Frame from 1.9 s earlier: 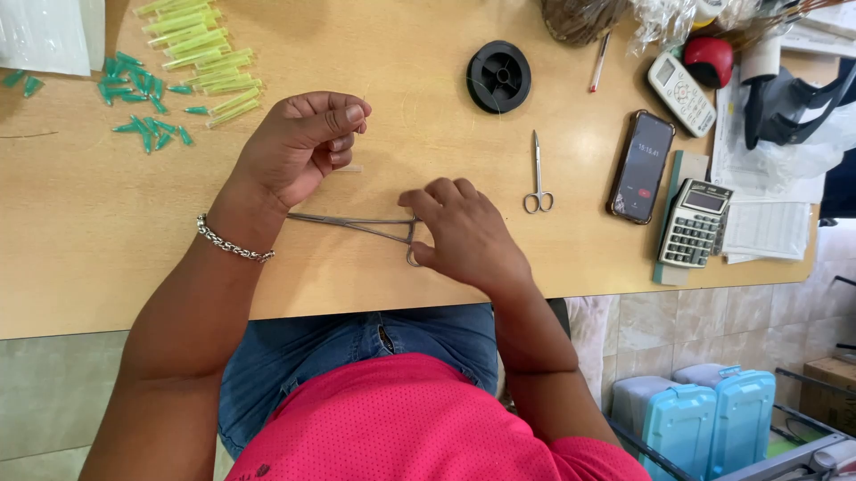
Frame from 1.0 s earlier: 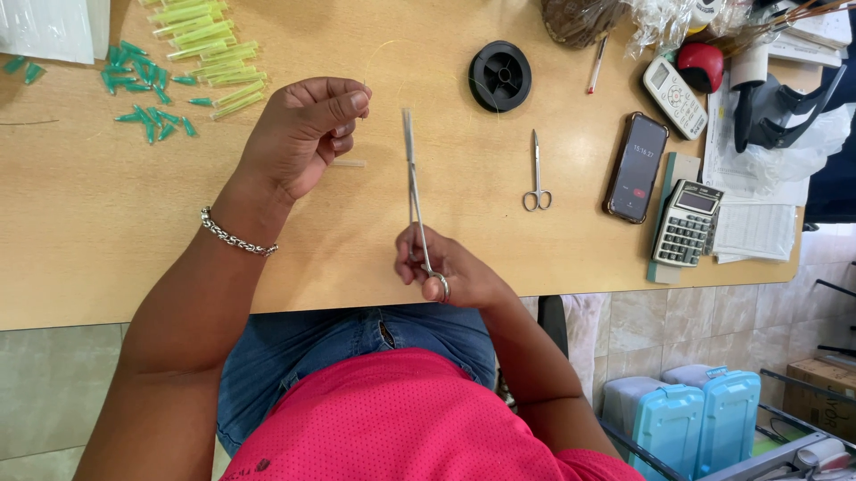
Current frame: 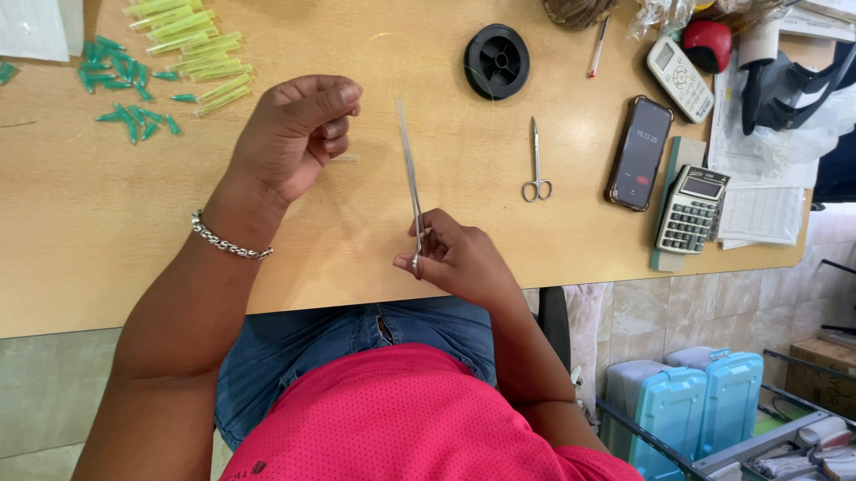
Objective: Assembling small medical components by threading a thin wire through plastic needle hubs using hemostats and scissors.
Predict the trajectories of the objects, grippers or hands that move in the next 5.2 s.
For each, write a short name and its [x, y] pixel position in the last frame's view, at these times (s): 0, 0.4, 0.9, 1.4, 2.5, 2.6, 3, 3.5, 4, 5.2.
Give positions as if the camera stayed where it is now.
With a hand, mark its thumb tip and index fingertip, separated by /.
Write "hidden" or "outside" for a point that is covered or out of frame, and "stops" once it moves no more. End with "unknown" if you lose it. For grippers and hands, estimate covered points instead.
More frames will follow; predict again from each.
long steel hemostat: [412, 187] [430, 172] [527, 106] [508, 85] [403, 225] stops
small steel scissors: [536, 163] [536, 163] [536, 163] [536, 163] [544, 165] [541, 165] [548, 162] [395, 218] [396, 186] [518, 161]
thin needle with yellow thread: [358, 83] [369, 96] [386, 120] [402, 132] [370, 95] [371, 95] [372, 97] [391, 122] [393, 125] [380, 111]
left hand: [355, 92]/[351, 98] [367, 107]/[362, 114] [385, 130]/[386, 127] [397, 143]/[400, 144] [374, 103]/[365, 108] [376, 107]/[369, 108] [376, 107]/[371, 111] [391, 128]/[385, 131] [395, 128]/[389, 130] [376, 111]/[373, 118]
right hand: [399, 263]/[418, 242] [430, 239]/[449, 230] [424, 138]/[461, 139] [409, 122]/[451, 121] [526, 188]/[533, 181] [536, 187]/[544, 178] [543, 189]/[546, 183] [345, 259]/[374, 225] [347, 225]/[374, 208] [503, 173]/[501, 180]

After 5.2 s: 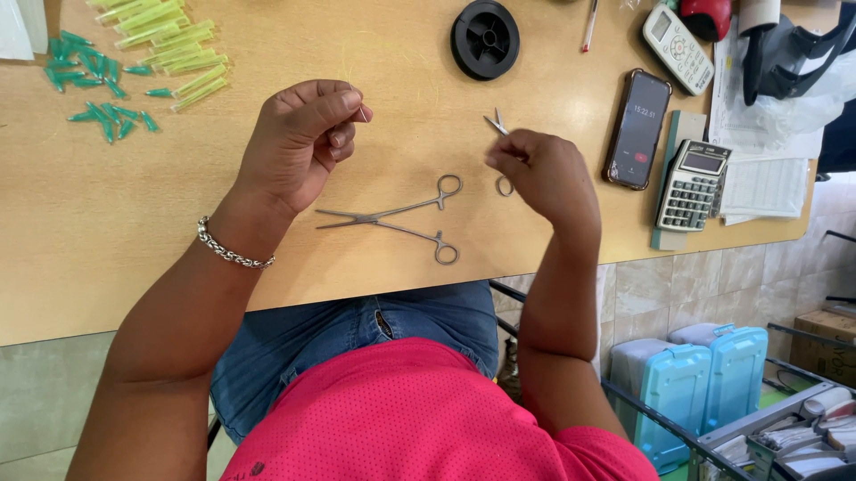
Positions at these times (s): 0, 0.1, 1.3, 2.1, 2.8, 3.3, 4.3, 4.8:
thin needle with yellow thread: [361, 99] [365, 101] [374, 110] [374, 108] [373, 109] [373, 103] [376, 111] [373, 101]
left hand: [357, 99]/[354, 106] [360, 103]/[361, 105] [376, 119]/[378, 124] stops
right hand: [494, 158]/[493, 166] [454, 129]/[444, 132] [375, 93]/[380, 103] [377, 89]/[380, 99] [379, 87]/[382, 97] [381, 86]/[375, 98] [373, 95]/[383, 106] [383, 80]/[375, 99]

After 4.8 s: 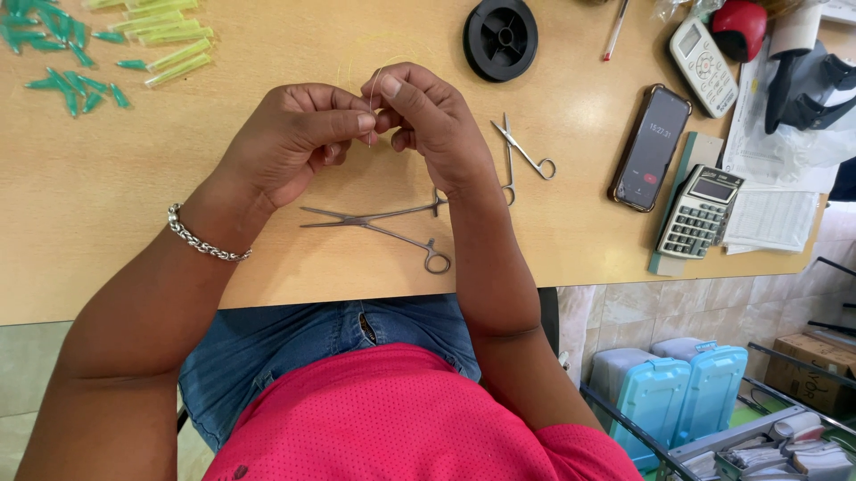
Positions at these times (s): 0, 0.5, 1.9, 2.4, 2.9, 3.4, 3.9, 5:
long steel hemostat: [383, 223] [386, 224] [390, 232] [526, 164] [475, 47] [463, 60] [470, 65] [322, 110]
thin needle with yellow thread: [370, 102] [355, 84] [353, 81] [361, 93] [373, 113] [381, 126] [365, 117] [310, 70]
left hand: [372, 122]/[370, 124] [357, 102]/[357, 103] [355, 97]/[353, 95] [361, 105]/[359, 105] [374, 123]/[372, 130] [378, 137]/[379, 138] [360, 134]/[362, 132] [307, 91]/[304, 84]
right hand: [383, 81]/[373, 101] [442, 253]/[423, 203] [455, 263]/[443, 224] [411, 195]/[459, 192] [374, 109]/[424, 94] [384, 117]/[426, 99] [372, 111]/[419, 95] [384, 191]/[335, 200]

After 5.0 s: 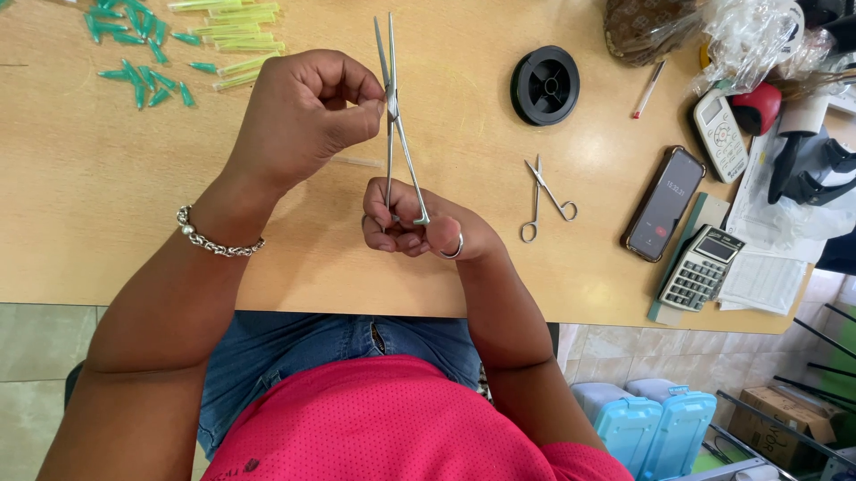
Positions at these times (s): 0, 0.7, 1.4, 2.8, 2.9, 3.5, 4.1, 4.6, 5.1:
thin needle with yellow thread: [384, 98] [385, 95] [380, 91] [376, 74] [377, 75] [385, 83] [387, 94] stops
left hand: [377, 116]/[377, 109] [375, 116]/[380, 101] [367, 109]/[377, 94] [377, 92]/[377, 86] [375, 96]/[376, 89] [380, 103]/[379, 101] [381, 111]/[377, 117] [374, 115]/[375, 112] [371, 116]/[380, 107]
right hand: [454, 227]/[389, 222] [462, 222]/[396, 222] [422, 225]/[416, 224] [453, 227]/[393, 228] [456, 227]/[394, 228] [466, 219]/[392, 228] [460, 216]/[389, 228] [430, 226]/[396, 230] [472, 207]/[397, 232]

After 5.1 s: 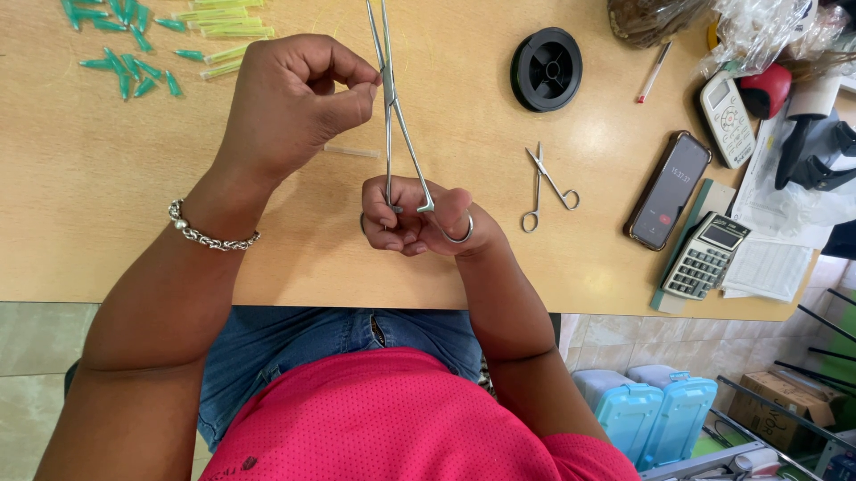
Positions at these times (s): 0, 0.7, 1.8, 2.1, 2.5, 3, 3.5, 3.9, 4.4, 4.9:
left hand: [365, 100]/[374, 91] [371, 93]/[377, 86] [363, 83]/[372, 72] [366, 87]/[377, 73] [366, 84]/[377, 71] stops
right hand: [471, 195]/[394, 222] [427, 222]/[401, 220] [431, 202]/[410, 217] [461, 188]/[401, 218] [452, 191]/[408, 217] [432, 197]/[412, 217] [453, 190]/[405, 221] [456, 189]/[406, 220] [451, 193]/[404, 218] [432, 198]/[410, 220]

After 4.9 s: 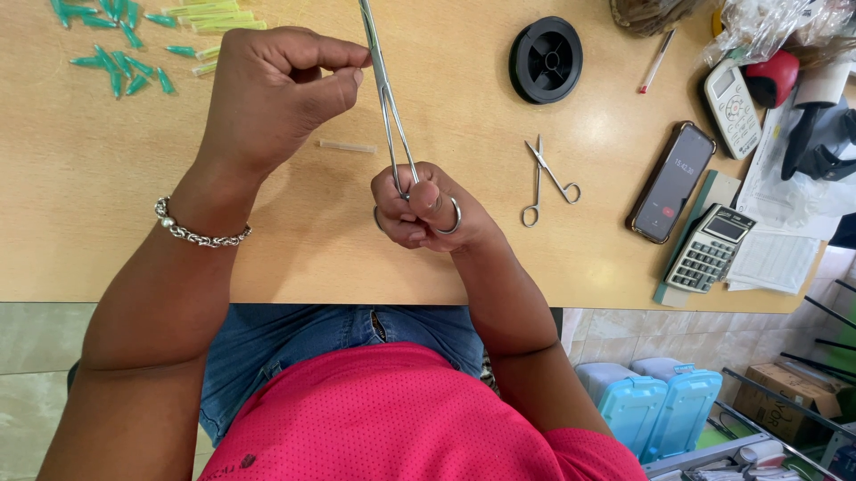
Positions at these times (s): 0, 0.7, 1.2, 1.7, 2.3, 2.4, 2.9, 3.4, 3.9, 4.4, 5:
long steel hemostat: [391, 114] [417, 148] [436, 183] [431, 189] [430, 188] [431, 187] [433, 182] [430, 188] [429, 190] [432, 196] [437, 226]
thin needle with yellow thread: [366, 60] [336, 21] [385, 94] [398, 123] [400, 129] [400, 129] [397, 131] [396, 132] [395, 134] [400, 138] [386, 104]
left hand: [358, 72]/[369, 59] [340, 43]/[346, 32] [384, 115]/[385, 103] [395, 137]/[398, 125] [397, 141]/[400, 135] [397, 141]/[400, 137] [394, 143]/[399, 137] [394, 143]/[398, 137] [392, 148]/[397, 137] [394, 149]/[400, 139] [385, 116]/[395, 94]
right hand: [427, 192]/[408, 216] [397, 249]/[426, 226] [456, 281]/[460, 262] [449, 280]/[456, 264] [447, 275]/[454, 261] [444, 274]/[457, 260] [427, 265]/[458, 258] [428, 267]/[460, 258] [427, 273]/[456, 261] [433, 285]/[454, 263] [484, 270]/[477, 220]

